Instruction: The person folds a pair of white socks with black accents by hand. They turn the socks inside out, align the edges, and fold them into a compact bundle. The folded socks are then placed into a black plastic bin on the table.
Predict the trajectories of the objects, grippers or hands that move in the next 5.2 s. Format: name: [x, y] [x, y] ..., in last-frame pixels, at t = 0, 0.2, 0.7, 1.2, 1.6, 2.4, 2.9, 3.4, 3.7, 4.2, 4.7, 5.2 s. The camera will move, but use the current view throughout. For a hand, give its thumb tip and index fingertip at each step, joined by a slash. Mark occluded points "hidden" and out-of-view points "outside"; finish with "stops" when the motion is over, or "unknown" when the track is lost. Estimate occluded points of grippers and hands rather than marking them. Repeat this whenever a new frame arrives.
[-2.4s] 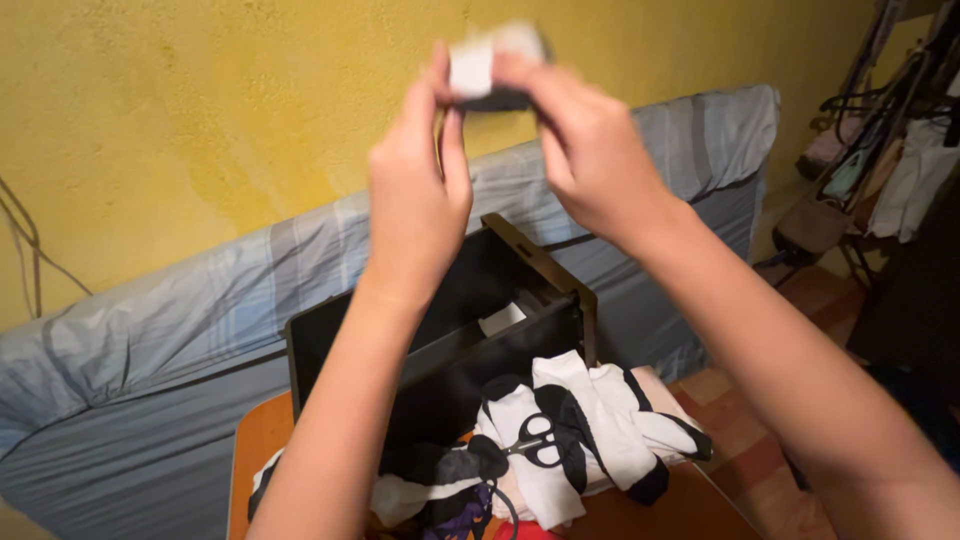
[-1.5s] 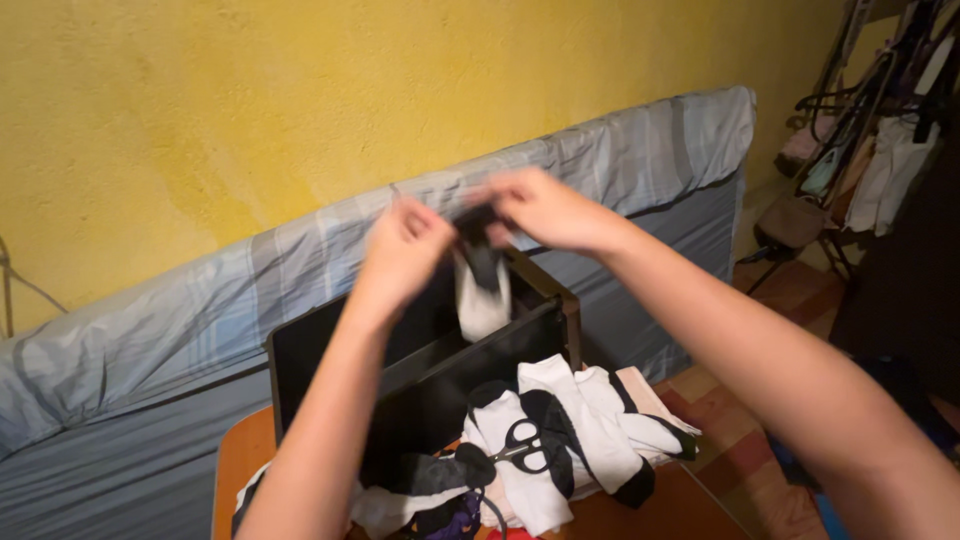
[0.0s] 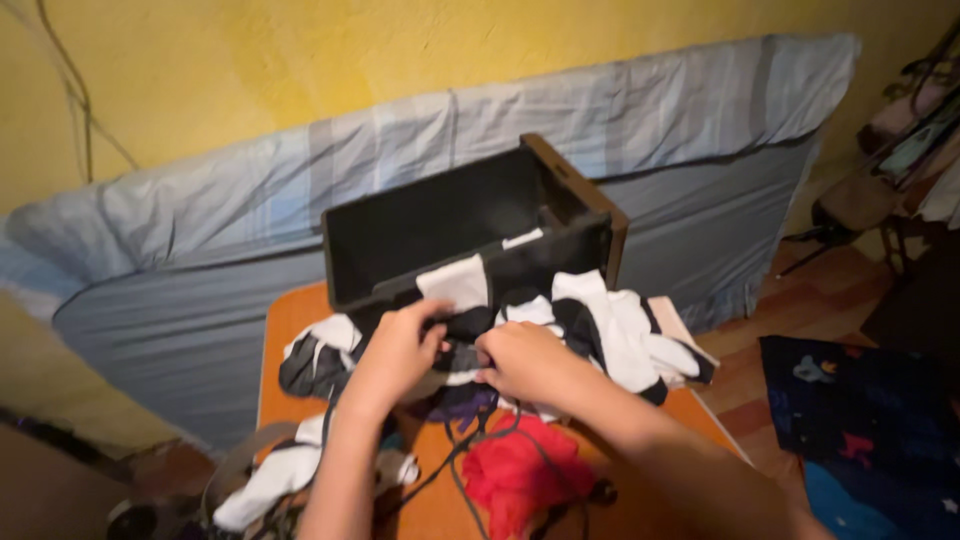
white sock with black toe and gray sole: [459, 364] [461, 366] [485, 273] [522, 225] [616, 217] [742, 55] [672, 188] [691, 69] [644, 113] [654, 155] [644, 164] [662, 195]
black cord: [477, 420] [477, 420] [477, 420] [495, 311] [544, 390] stops
left hand: [444, 331]/[449, 311] [460, 335]/[456, 308] [494, 292]/[487, 264] [478, 269]/[489, 257] [563, 225]/[553, 154] outside [605, 177]/[604, 173] [663, 2]/[659, 14] [621, 113]/[618, 101] [613, 115]/[609, 117] [613, 147]/[616, 139] [638, 134]/[625, 123]
right hand: [485, 379]/[492, 363] [481, 368]/[479, 355] [515, 225]/[506, 220] [571, 155]/[561, 139] [572, 153]/[569, 128] outside [660, 170]/[643, 179] [727, 9]/[714, 27] [677, 101]/[663, 95] [655, 108]/[640, 129] [678, 157]/[669, 159] [660, 137]/[635, 144]

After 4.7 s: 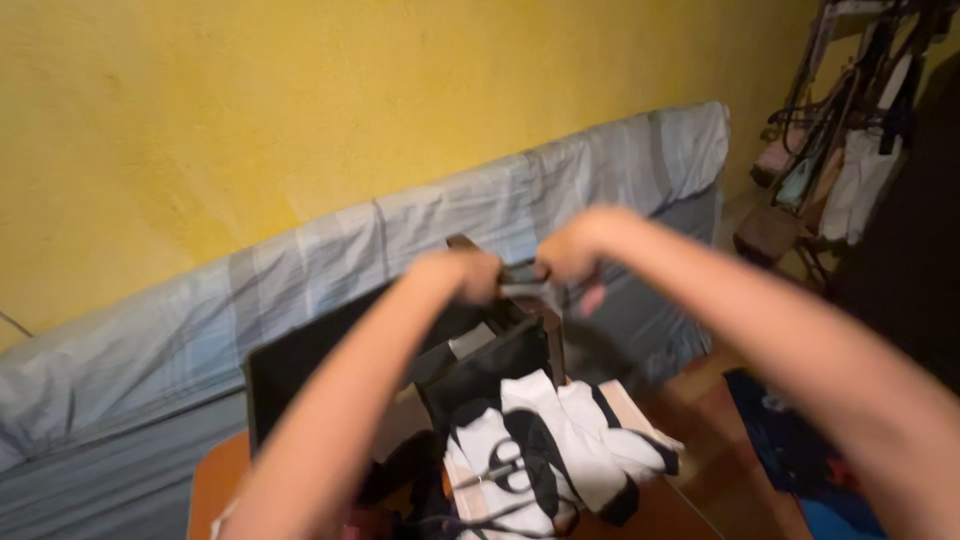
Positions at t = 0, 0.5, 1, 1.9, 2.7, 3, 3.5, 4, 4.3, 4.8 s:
white sock with black toe and gray sole: [528, 288] [548, 322] [505, 46] hidden [539, 300] [487, 291] [440, 316] [382, 337] [379, 355] [368, 401]
left hand: [503, 266]/[505, 257] [518, 257]/[504, 249] [461, 121]/[464, 92] [457, 73]/[450, 60] [529, 251]/[520, 259] [456, 212]/[482, 237] [333, 284]/[382, 279] [314, 324]/[361, 295] [302, 352]/[355, 315] [303, 405]/[368, 368]
right hand: [564, 264]/[558, 266] [542, 252]/[523, 260] [540, 122]/[519, 110] [548, 80]/[543, 85] [508, 219]/[503, 216] [536, 258]/[486, 252] [528, 295]/[501, 293] [473, 318]/[476, 293] [413, 340]/[411, 313] [391, 368]/[391, 347]

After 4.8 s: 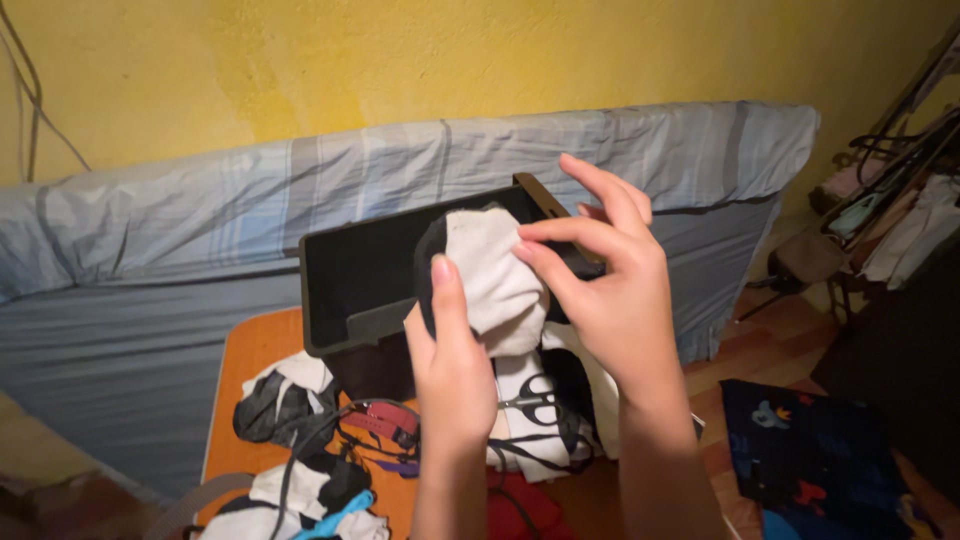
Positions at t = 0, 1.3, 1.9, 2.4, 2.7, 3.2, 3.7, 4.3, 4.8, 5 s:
white sock with black toe and gray sole: [492, 278] [504, 299] [476, 294] [478, 298] [499, 303] [486, 311] [517, 344] [520, 321] [516, 306] [527, 310]
left hand: [437, 262]/[490, 248] [440, 288]/[479, 260] [414, 291]/[466, 256] [396, 289]/[434, 236] [403, 288]/[444, 229] [357, 303]/[397, 247] [419, 324]/[405, 273] [498, 251]/[541, 265] [476, 250]/[528, 247] [486, 250]/[541, 247]
right hand: [522, 251]/[529, 230] [572, 233]/[567, 229] [485, 339]/[484, 311] [590, 276]/[578, 286] [602, 280]/[569, 274] [599, 270]/[591, 260] [555, 266]/[543, 263] [586, 212]/[564, 184] [594, 245]/[597, 220] [567, 270]/[575, 239]

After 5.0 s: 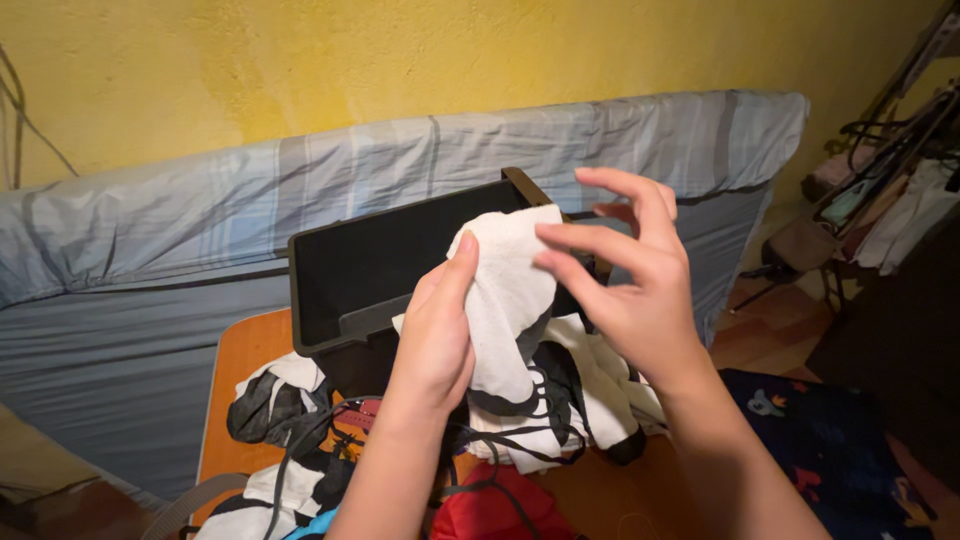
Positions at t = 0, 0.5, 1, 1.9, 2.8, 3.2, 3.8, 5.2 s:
white sock with black toe and gray sole: [506, 300] [511, 289] [522, 293] [514, 293] [521, 286] [541, 293] [538, 297] [534, 288]
left hand: [463, 241]/[518, 238] [525, 252]/[538, 238] [522, 249]/[536, 242] [514, 243]/[528, 236] [525, 244]/[536, 239] [545, 243]/[560, 232] [520, 246]/[555, 247] [505, 231]/[556, 239]
right hand: [543, 260]/[550, 228] [556, 249]/[559, 226] [602, 215]/[600, 221] [609, 207]/[608, 212] [585, 239]/[594, 229] [587, 240]/[601, 206] [596, 195]/[588, 196] [554, 244]/[560, 213]

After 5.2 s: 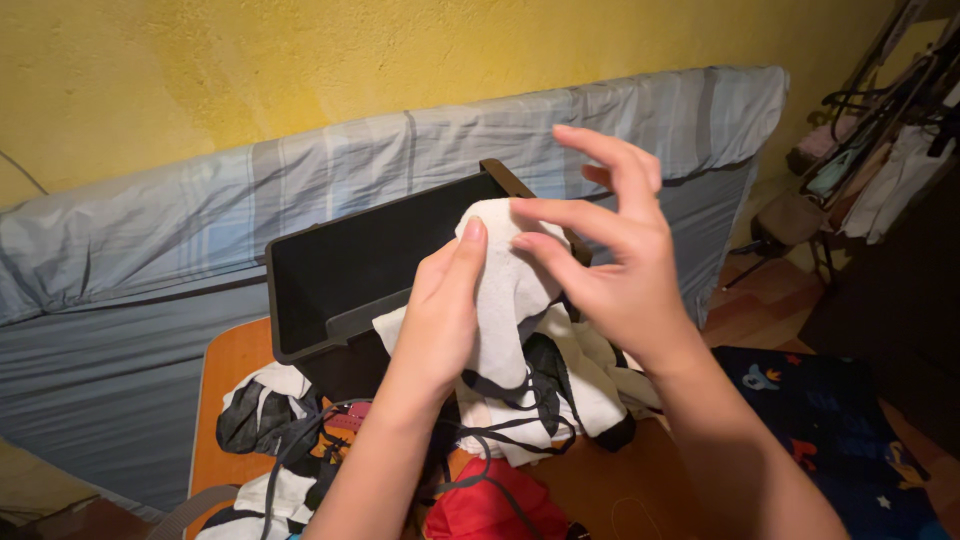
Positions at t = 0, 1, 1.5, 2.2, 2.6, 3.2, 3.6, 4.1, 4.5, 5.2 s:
white sock with black toe and gray sole: [506, 285] [501, 285] [483, 306] [498, 300] [497, 296] [496, 282] [483, 267] [500, 267] [514, 273] [532, 295]
black-handled scissors: [520, 391] [520, 391] [530, 355] [555, 273] [549, 275] [639, 311] [545, 430] stops
left hand: [473, 228]/[527, 233] [458, 222]/[505, 227] [429, 240]/[479, 235] [451, 229]/[516, 235] [460, 228]/[525, 240] [430, 221]/[492, 205] [418, 214]/[482, 190] [433, 214]/[482, 197] [481, 224]/[501, 201] [533, 242]/[531, 223]
right hand: [523, 239]/[526, 207] [588, 207]/[586, 208] [519, 400]/[519, 371] [565, 318]/[593, 286] [564, 314]/[587, 289] [611, 325]/[613, 319] [549, 375]/[548, 372] [558, 249]/[554, 261] [585, 222]/[583, 167] [556, 241]/[560, 211]

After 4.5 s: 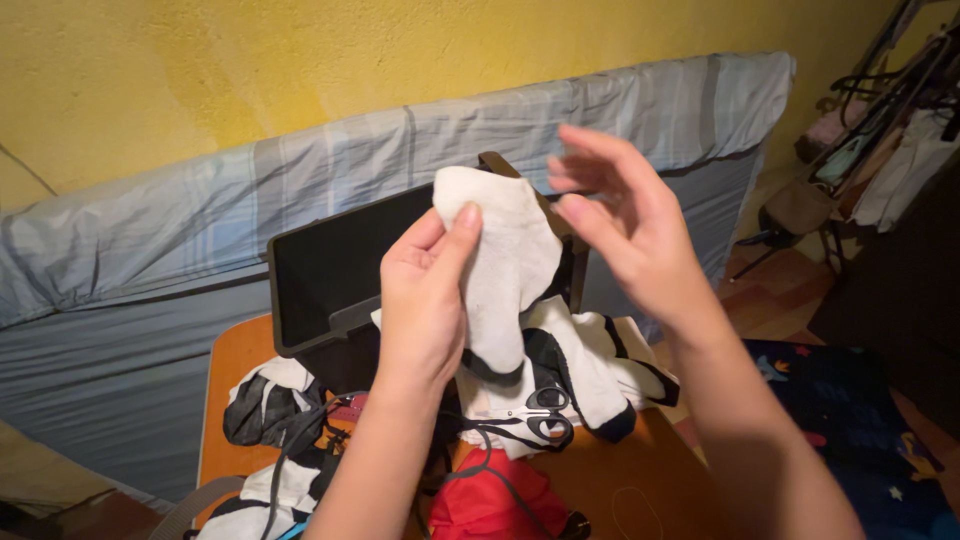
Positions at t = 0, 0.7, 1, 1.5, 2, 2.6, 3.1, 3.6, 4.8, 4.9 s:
white sock with black toe and gray sole: [502, 262] [518, 283] [522, 284] [519, 273] [506, 285] [464, 303] [465, 318] [501, 320] [520, 323] [519, 326]
left hand: [469, 214]/[489, 192] [518, 231]/[519, 213] [520, 231]/[523, 215] [509, 222]/[517, 210] [496, 223]/[504, 212] [441, 236]/[450, 229] [454, 257]/[460, 240] [501, 276]/[506, 249] [516, 287]/[527, 267] [520, 291]/[531, 272]
right hand: [570, 211]/[568, 157] [540, 229]/[543, 200] [553, 222]/[554, 208] [554, 224]/[563, 198] [569, 194]/[576, 192] [586, 202]/[580, 210] [609, 213]/[625, 152] [503, 259]/[505, 235] [532, 260]/[535, 252] [539, 256]/[541, 251]

